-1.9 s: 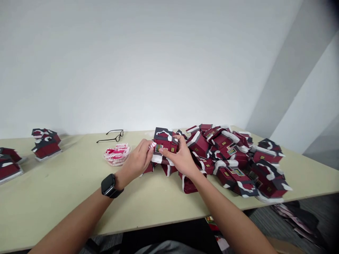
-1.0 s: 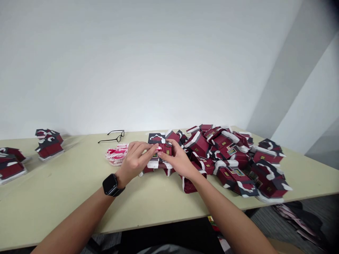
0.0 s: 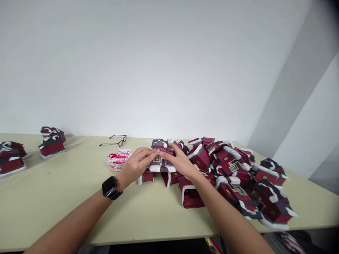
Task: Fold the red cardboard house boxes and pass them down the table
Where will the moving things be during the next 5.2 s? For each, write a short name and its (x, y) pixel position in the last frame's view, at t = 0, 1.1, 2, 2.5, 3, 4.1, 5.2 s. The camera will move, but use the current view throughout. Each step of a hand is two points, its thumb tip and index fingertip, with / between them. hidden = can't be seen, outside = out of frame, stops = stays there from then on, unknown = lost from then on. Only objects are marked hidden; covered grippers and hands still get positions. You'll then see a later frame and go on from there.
right hand: (160, 151)/(161, 146) (161, 156)/(164, 144) stops

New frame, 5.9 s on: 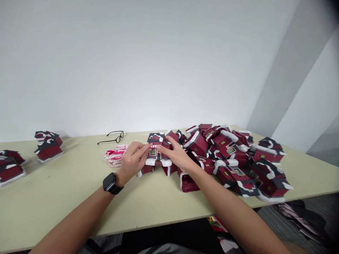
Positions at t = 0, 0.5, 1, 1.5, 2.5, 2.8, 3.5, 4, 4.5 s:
left hand: (148, 150)/(154, 145) (147, 150)/(154, 144) (149, 151)/(155, 145) (149, 150)/(154, 144) (148, 149)/(153, 143) (147, 149)/(153, 144) (149, 150)/(154, 145) (149, 151)/(155, 148) (155, 150)/(156, 140)
right hand: (156, 146)/(157, 137) (155, 147)/(158, 137) (155, 152)/(158, 138) (154, 154)/(157, 141) (155, 152)/(157, 141) (155, 152)/(158, 141) (155, 152)/(159, 141) (157, 146)/(158, 141) (155, 150)/(155, 139)

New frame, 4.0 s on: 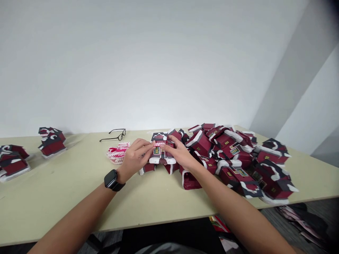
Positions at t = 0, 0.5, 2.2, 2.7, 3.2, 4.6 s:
red cardboard house box: (172, 168) (172, 168) (172, 168) (172, 168) (164, 155) (166, 149)
left hand: (152, 149)/(158, 146) (159, 148)/(159, 138) unknown
right hand: (160, 144)/(161, 139) (158, 148)/(158, 137) (161, 154)/(157, 145) (161, 152)/(156, 145) (161, 161)/(156, 155) (175, 141)/(168, 139)

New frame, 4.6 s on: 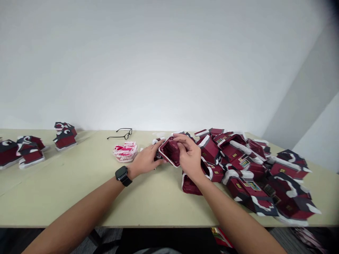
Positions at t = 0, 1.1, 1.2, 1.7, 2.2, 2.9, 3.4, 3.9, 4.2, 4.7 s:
red cardboard house box: (171, 151) (164, 150) (170, 144) (169, 146) (165, 144) (164, 147) (166, 135) (174, 137) stops
left hand: (167, 161)/(166, 141) (153, 146)/(158, 137) (153, 143)/(155, 134) (163, 150)/(163, 144) (160, 148)/(160, 147) (157, 145)/(156, 152) (135, 140)/(138, 139) (135, 146)/(137, 147) (132, 146)/(134, 145) (132, 139)/(131, 140)
right hand: (180, 143)/(174, 141) (161, 153)/(165, 140) (165, 146)/(172, 136) (166, 148)/(174, 132) (163, 150)/(172, 135) (162, 153)/(172, 138) (164, 143)/(175, 129) (170, 143)/(183, 132) stops

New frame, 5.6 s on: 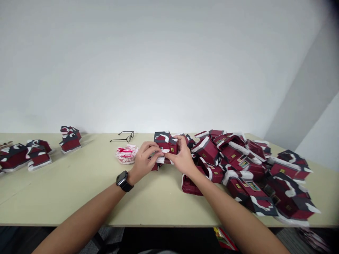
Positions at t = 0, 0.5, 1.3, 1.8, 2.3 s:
left hand: (161, 152)/(160, 152) (155, 153)/(163, 150) (152, 150)/(166, 146) (155, 151)/(164, 145) (155, 150)/(164, 145)

